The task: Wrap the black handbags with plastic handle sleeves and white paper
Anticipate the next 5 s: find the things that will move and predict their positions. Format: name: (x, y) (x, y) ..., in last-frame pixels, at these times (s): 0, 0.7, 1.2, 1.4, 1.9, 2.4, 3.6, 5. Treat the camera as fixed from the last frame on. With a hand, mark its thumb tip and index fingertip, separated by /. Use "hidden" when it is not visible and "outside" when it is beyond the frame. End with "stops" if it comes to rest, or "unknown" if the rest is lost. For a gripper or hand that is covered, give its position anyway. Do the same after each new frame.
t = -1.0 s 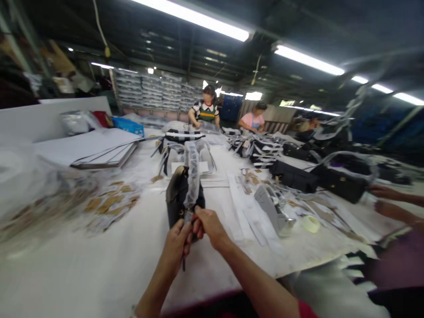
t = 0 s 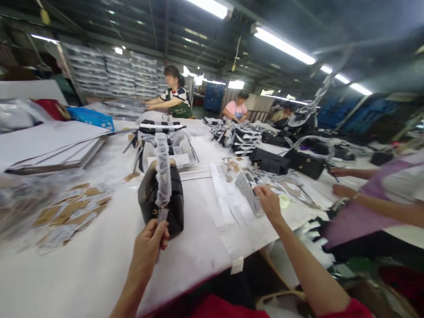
piece of clear tape: hidden (261, 198) (265, 208) (267, 213) (163, 221) (163, 225) hidden hidden
left hand: (168, 220)/(165, 231) (168, 220)/(165, 228) (169, 220)/(166, 225) (168, 221)/(167, 229) (166, 225)/(165, 234) (160, 228)/(167, 233) (163, 231)/(168, 227) (179, 263)/(183, 271)
right hand: (254, 188)/(254, 191) (261, 193)/(261, 197) unknown

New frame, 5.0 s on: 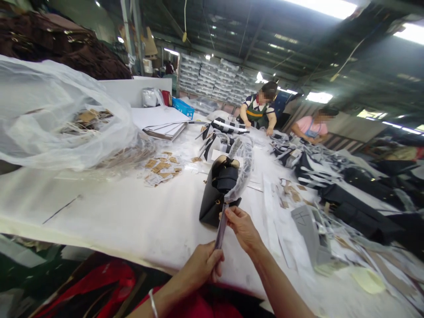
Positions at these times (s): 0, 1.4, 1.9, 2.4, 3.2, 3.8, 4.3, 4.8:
black handbag with plastic-sleeved handle: (221, 190) (226, 213) (221, 215) (225, 218) (223, 217) (225, 221) (225, 229) (227, 239)
left hand: (223, 251)/(223, 260) (238, 196)/(238, 198) (231, 204)/(221, 208) (222, 198)/(224, 197) unknown
right hand: (226, 210)/(226, 216) (250, 231)/(242, 234) (262, 230)/(262, 235) (240, 198)/(235, 195) (225, 222)/(219, 216) (223, 214)/(219, 206) (230, 203)/(228, 201) (242, 197)/(239, 196)

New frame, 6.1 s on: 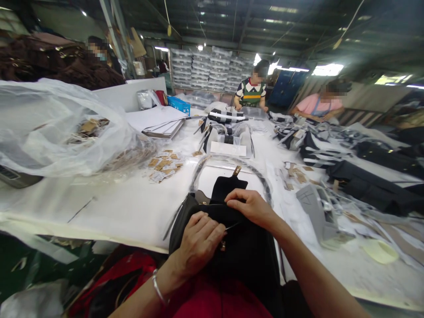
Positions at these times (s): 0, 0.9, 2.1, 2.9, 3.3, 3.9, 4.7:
black handbag with plastic-sleeved handle: (227, 240) (226, 225) (223, 222) (224, 214) stops
left hand: (221, 231)/(225, 231) (214, 204)/(212, 204) (214, 211)/(218, 201) (215, 227)/(223, 214) (207, 227)/(219, 214) (230, 217)/(225, 216) (230, 213)/(225, 216)
right hand: (229, 204)/(226, 205) (235, 201)/(236, 204) (220, 215)/(219, 210) (239, 244)/(227, 218) (246, 233)/(230, 223) (236, 242)/(227, 224) (235, 241)/(228, 223)

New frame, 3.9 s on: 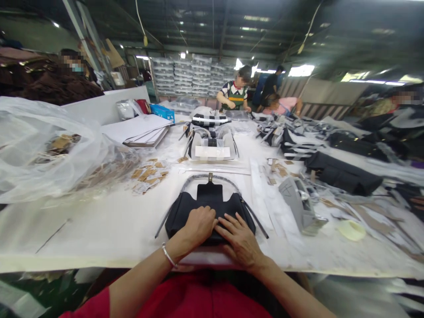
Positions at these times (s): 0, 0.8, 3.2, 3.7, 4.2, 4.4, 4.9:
black handbag with plastic-sleeved handle: (209, 215) (210, 217) (207, 217) (206, 216) (208, 216) (208, 219) (209, 224)
white wrapping paper sheet: hidden hidden hidden hidden hidden (260, 205) (210, 203)
left hand: (216, 220)/(212, 219) (216, 215)/(212, 219) (218, 227)/(223, 213) (217, 225)/(223, 213) (219, 227)/(222, 214) (219, 228)/(221, 215) (216, 226)/(216, 217)

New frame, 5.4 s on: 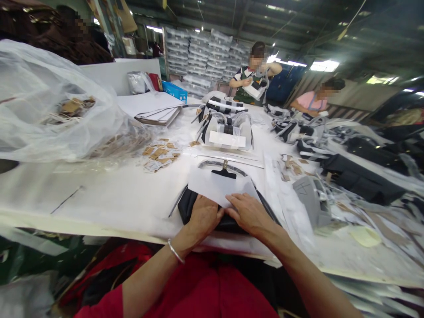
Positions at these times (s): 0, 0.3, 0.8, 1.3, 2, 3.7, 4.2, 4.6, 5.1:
black handbag with plastic-sleeved handle: (222, 212) (223, 213) (222, 210) (225, 211) (224, 208) hidden (223, 190) (220, 192) (219, 201)
white wrapping paper sheet: (222, 188) (225, 191) (230, 191) (227, 195) (224, 199) hidden (220, 192) (217, 192) (220, 196)
left hand: (222, 206)/(223, 196) (220, 210)/(224, 206) (213, 211)/(220, 201) (216, 215)/(220, 216) (220, 229)/(212, 228) unknown
right hand: (229, 208)/(226, 197) (228, 216)/(227, 204) (223, 223)/(225, 204) (226, 216)/(225, 207) (226, 218)/(223, 208) unknown

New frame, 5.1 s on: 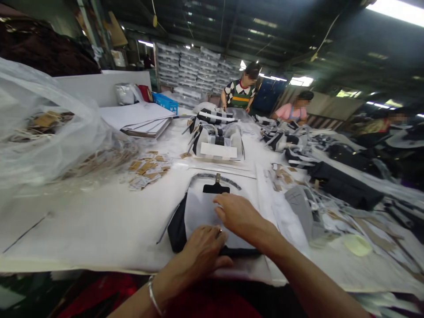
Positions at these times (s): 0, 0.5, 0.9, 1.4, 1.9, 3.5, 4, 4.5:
white wrapping paper sheet: (213, 215) (212, 216) (210, 219) (217, 224) (213, 215) (215, 221) (214, 229) (212, 229)
left hand: (230, 265)/(226, 239) (224, 244)/(220, 232) (200, 245)/(200, 247) (212, 204)/(215, 201) (214, 204)/(211, 203) (194, 199)/(201, 198) (194, 193)/(199, 194) (196, 194)/(200, 195)
right hand: (219, 207)/(215, 205) (214, 194)/(214, 192) (210, 197)/(213, 202) (216, 195)/(217, 200) (217, 196)/(219, 202) (216, 200)/(215, 200) (217, 227)/(215, 228) (220, 232)/(217, 231)

